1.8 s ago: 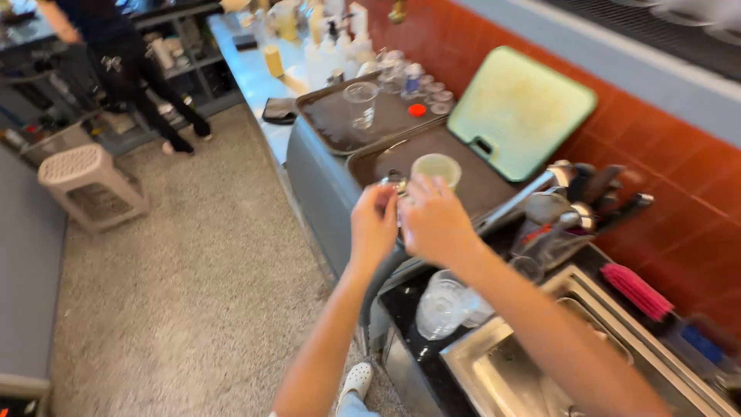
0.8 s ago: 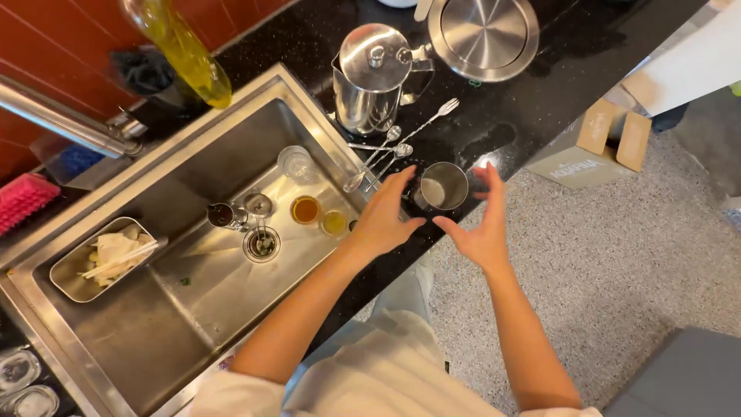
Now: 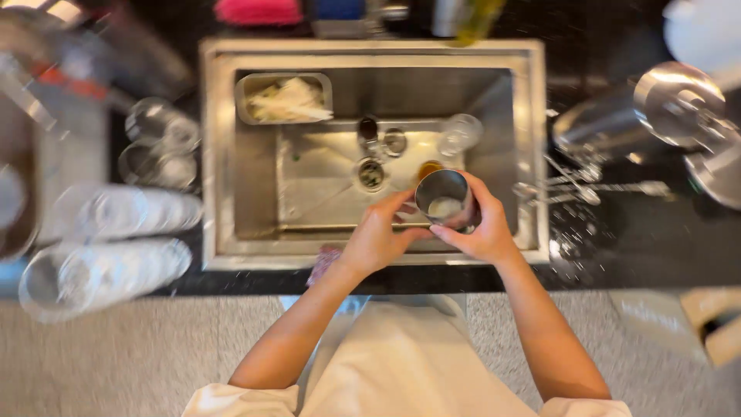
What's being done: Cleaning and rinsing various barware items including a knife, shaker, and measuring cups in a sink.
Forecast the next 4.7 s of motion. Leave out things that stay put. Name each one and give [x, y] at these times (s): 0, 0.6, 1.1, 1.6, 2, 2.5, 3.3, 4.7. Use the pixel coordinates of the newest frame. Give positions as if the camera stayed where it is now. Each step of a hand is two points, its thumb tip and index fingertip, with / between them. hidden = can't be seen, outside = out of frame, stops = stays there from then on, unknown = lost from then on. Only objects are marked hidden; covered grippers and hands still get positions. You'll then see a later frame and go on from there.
stainless steel shaker cup: [446, 199] [397, 170] [428, 167] [432, 143] [436, 144] [442, 140] [412, 142] [438, 155]
left hand: [426, 234]/[418, 190] [311, 229]/[300, 214] [377, 98]/[369, 81] [404, 53]/[420, 0] [415, 94]/[426, 71] [425, 104]/[442, 114] [414, 176]/[403, 125] [426, 27]/[422, 27]
right hand: [437, 229]/[453, 173] [393, 195]/[408, 163] [410, 190]/[431, 146] [415, 162]/[447, 125] [420, 164]/[447, 125] [453, 121]/[433, 120] [420, 148]/[417, 145] [455, 139]/[439, 137]

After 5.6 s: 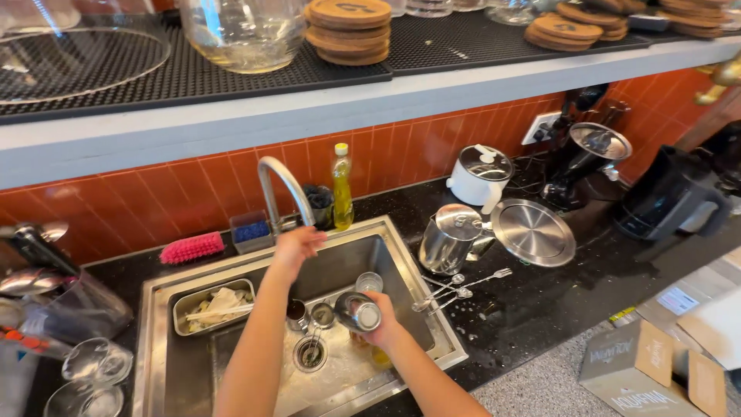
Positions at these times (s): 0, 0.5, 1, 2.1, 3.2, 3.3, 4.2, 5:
stainless steel shaker cup: [358, 313] [304, 333] [280, 343] [317, 391] outside outside outside outside
left hand: [313, 233]/[315, 226] [301, 332]/[301, 320] [285, 393]/[250, 359] outside outside outside outside outside
right hand: [364, 292]/[349, 296] [311, 297]/[306, 303] [277, 321]/[265, 342] [333, 416]/[301, 377] outside outside outside [452, 391]/outside

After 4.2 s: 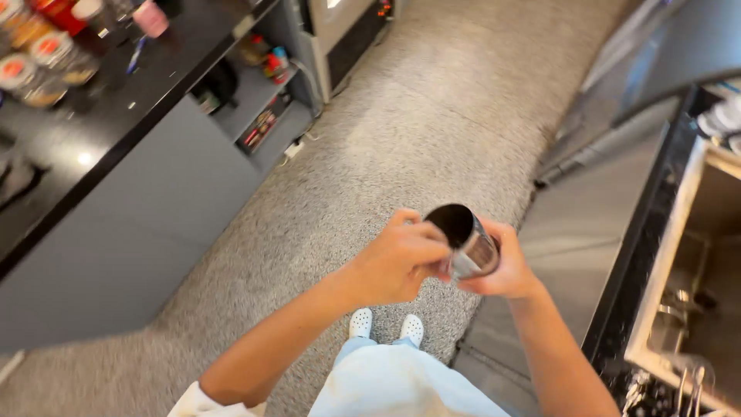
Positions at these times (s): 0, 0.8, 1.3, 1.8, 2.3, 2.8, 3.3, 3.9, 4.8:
stainless steel shaker cup: [462, 241] [656, 260] outside outside [732, 300] [727, 297] outside outside [722, 379]
left hand: [432, 264]/[438, 270] [665, 262]/[687, 266] outside outside outside [705, 264]/outside outside [727, 301]/[727, 318] [705, 355]/[706, 372]
right hand: [456, 272]/[456, 230] [723, 280]/[696, 261] outside outside outside outside outside outside [725, 380]/[718, 412]

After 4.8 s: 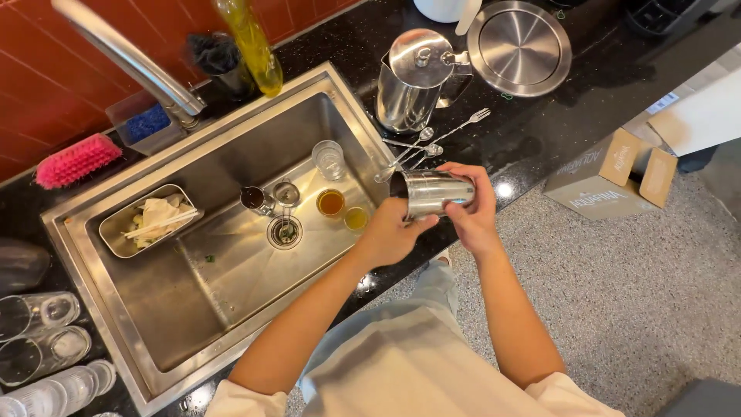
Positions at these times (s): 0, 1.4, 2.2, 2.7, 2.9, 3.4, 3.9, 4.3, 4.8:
stainless steel shaker cup: [432, 192] [319, 197] [301, 193] [311, 191] [310, 183] [303, 212] [310, 186] [347, 184] [459, 197]
purple scouring pad: hidden hidden [281, 188] hidden hidden hidden [334, 201] [375, 200] [418, 198]
left hand: [436, 219]/[442, 204] [340, 224]/[285, 182] [230, 182]/[288, 166] [256, 169]/[297, 168] [244, 188]/[271, 169] [307, 160]/[323, 197] [269, 181]/[299, 172] [311, 168]/[281, 163] [408, 177]/[418, 174]
right hand: [455, 199]/[451, 170] [358, 184]/[318, 184] [337, 209]/[332, 194] [335, 195]/[336, 186] [337, 192]/[338, 184] [330, 224]/[333, 216] [325, 214]/[316, 200] [360, 213]/[360, 217] [492, 192]/[483, 194]

